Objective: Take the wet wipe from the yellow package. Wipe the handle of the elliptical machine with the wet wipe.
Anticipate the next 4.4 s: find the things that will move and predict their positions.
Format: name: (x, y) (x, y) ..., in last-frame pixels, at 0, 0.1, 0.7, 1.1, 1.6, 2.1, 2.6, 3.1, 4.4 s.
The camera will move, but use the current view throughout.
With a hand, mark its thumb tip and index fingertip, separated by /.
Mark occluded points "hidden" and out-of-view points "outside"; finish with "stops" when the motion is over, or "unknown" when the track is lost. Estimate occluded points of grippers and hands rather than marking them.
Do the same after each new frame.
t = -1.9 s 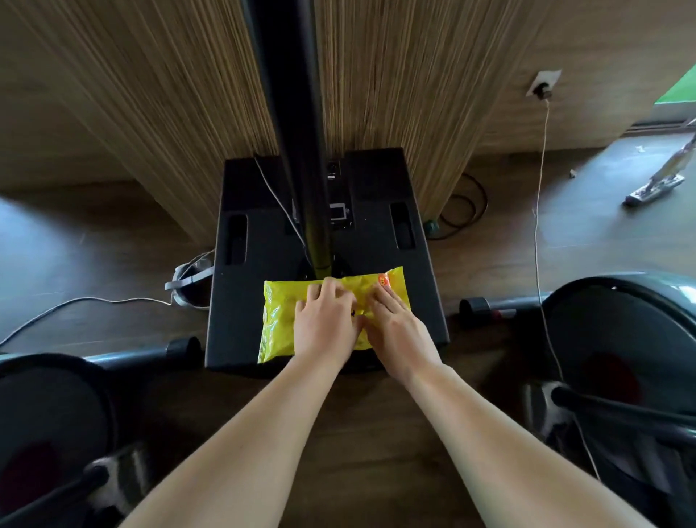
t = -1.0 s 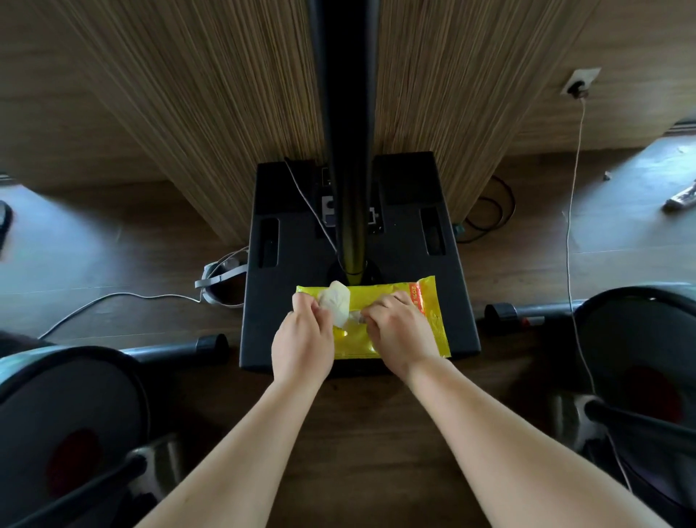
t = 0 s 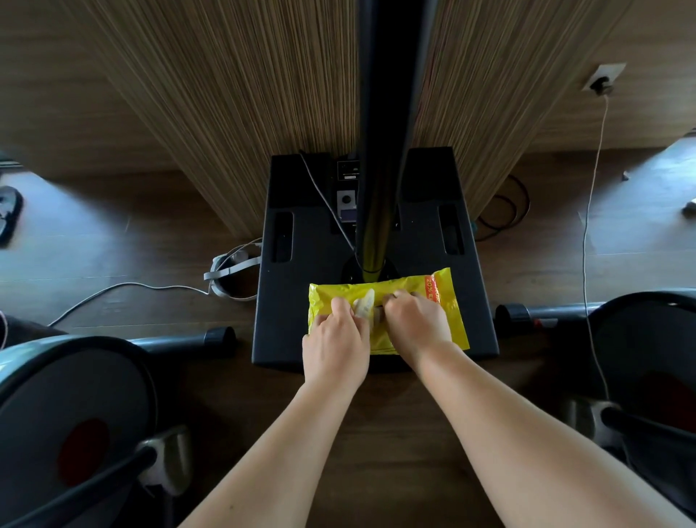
white wet wipe: hidden hidden (387, 311) (391, 314) (425, 291) (419, 304) (422, 323) (397, 358) hidden
left hand: (356, 309)/(351, 318) (358, 310)/(352, 318) (367, 311)/(357, 319) (369, 311)/(360, 322) (401, 327)/(396, 297) (414, 341)/(397, 302) (405, 340)/(412, 326) (392, 363)/(386, 458) unknown
right hand: (401, 312)/(391, 306) (398, 310)/(388, 299) (389, 307)/(402, 312) (387, 313)/(395, 314) (434, 294)/(427, 273) (426, 305)/(419, 290) (406, 335)/(388, 324) (422, 388)/(414, 314) unknown

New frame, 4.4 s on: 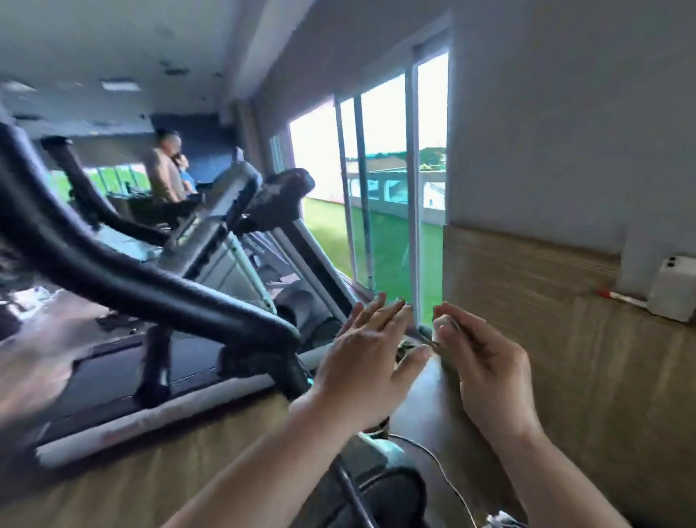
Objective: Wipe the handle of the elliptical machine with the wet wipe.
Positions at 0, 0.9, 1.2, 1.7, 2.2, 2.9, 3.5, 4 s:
white wet wipe: (447, 323) (5, 188) (10, 200) (18, 221) (38, 166) outside (138, 297) hidden
left hand: (429, 340)/(413, 294) outside outside outside outside (54, 265)/outside (106, 288)/(19, 182) (106, 290)/(58, 206)
right hand: (444, 332)/(439, 313) (2, 225)/(18, 135) outside (4, 305)/(31, 167) (49, 191)/outside outside/(40, 203) (92, 380)/(160, 260) (47, 267)/(86, 220)

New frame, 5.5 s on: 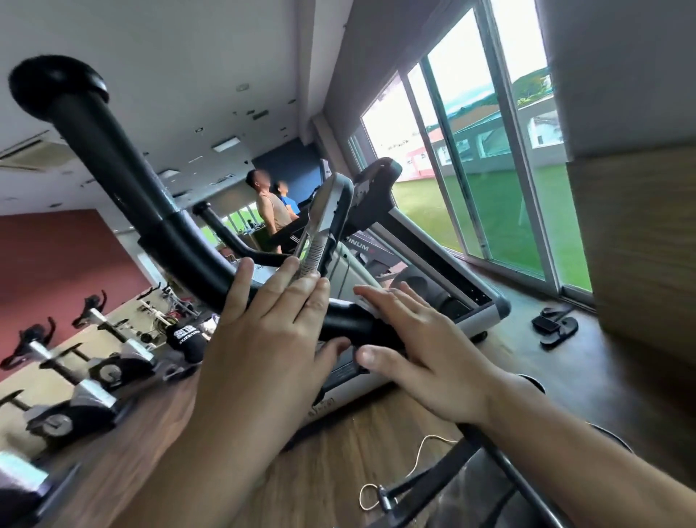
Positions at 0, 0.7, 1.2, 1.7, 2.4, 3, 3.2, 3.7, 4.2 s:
white wet wipe: hidden (401, 332) (412, 325) (422, 319) (403, 312) (399, 312) (398, 310) (379, 278) (152, 257)
left hand: (335, 336)/(313, 289) (361, 336)/(331, 299) (380, 339)/(345, 304) (396, 341)/(357, 307) (401, 338)/(366, 304) (401, 341)/(369, 305) (399, 338)/(372, 303) (379, 304)/(355, 261) (148, 287)/(116, 240)
right hand: (354, 342)/(352, 288) (384, 385)/(398, 300) (382, 339)/(381, 287) (416, 341)/(413, 292) (414, 334)/(402, 294) (418, 324)/(397, 293) (416, 319)/(394, 292) (393, 278)/(360, 257) (315, 245)/(276, 228)

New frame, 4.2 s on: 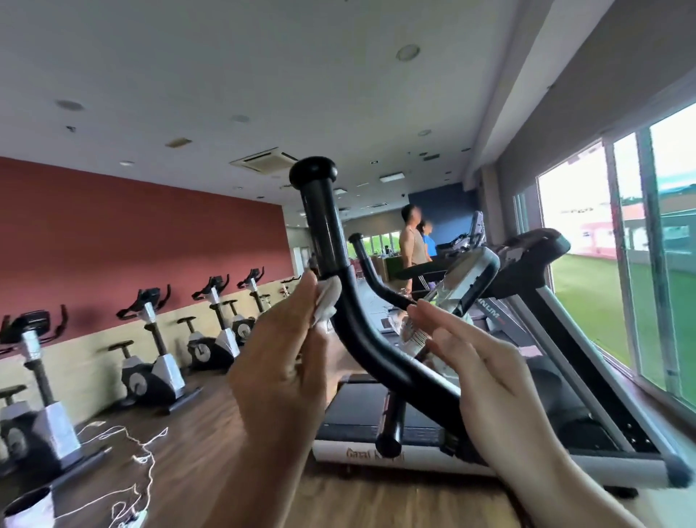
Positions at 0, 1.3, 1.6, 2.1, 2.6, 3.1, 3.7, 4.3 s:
white wet wipe: (325, 300) (361, 328) (383, 335) (380, 325) (360, 330) (327, 319) (315, 313) (353, 323)
left hand: (316, 320)/(310, 283) (393, 367)/(360, 303) (418, 372)/(365, 314) (411, 355)/(350, 305) (384, 367)/(341, 313) (346, 345)/(307, 300) (309, 324)/(337, 287) (382, 356)/(331, 306)
right hand: (441, 334)/(414, 304) (428, 367)/(391, 332) (435, 379)/(397, 345) (454, 363)/(404, 341) (390, 355)/(361, 307) (381, 363)/(357, 319) (387, 369)/(358, 323) (420, 360)/(383, 332)

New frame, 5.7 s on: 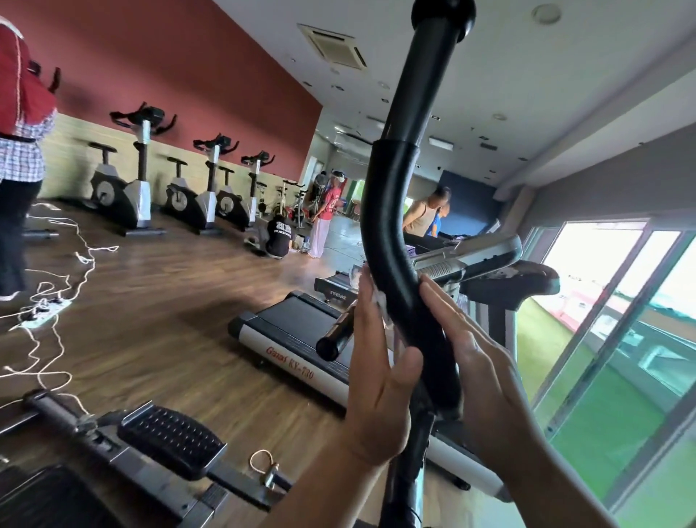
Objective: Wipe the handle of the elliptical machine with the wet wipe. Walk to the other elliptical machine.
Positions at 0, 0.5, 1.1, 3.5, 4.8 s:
white wet wipe: (377, 299) (401, 342) (443, 353) (405, 317) (37, 324)
left hand: (412, 336)/(373, 274) (449, 372)/(385, 308) (476, 395)/(425, 329) (401, 326)/(392, 293) outside/(2, 345)
right hand: (444, 330)/(420, 287) (483, 340)/(428, 316) (489, 344)/(432, 321) (483, 357)/(448, 318) (36, 314)/(15, 296)

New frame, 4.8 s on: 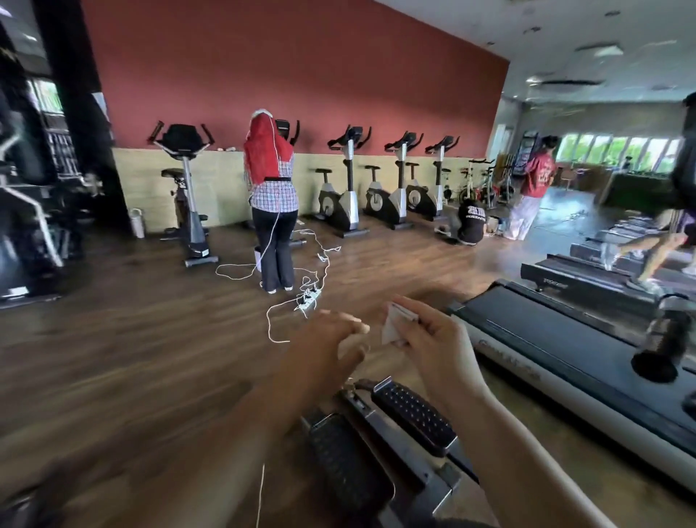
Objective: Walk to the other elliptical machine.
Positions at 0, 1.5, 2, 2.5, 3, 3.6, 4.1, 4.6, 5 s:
white wet wipe: (397, 323) (251, 227) (273, 214) (318, 207) (361, 202) (429, 208) (473, 217) (522, 220) (579, 191)
left hand: (365, 346)/(364, 334) (240, 243)/(237, 248) (265, 224)/(265, 226) (309, 212)/(311, 217) (357, 214)/(362, 217) (427, 219)/(430, 223) (473, 223)/(477, 228) (525, 226)/(531, 229) (584, 196)/(602, 187)
right hand: (392, 315)/(386, 302) (252, 228)/(247, 221) (273, 214)/(271, 209) (318, 206)/(319, 203) (362, 203)/(360, 199) (430, 209)/(432, 204) (473, 218)/(477, 213) (523, 221)/(528, 215) (580, 189)/(588, 180)

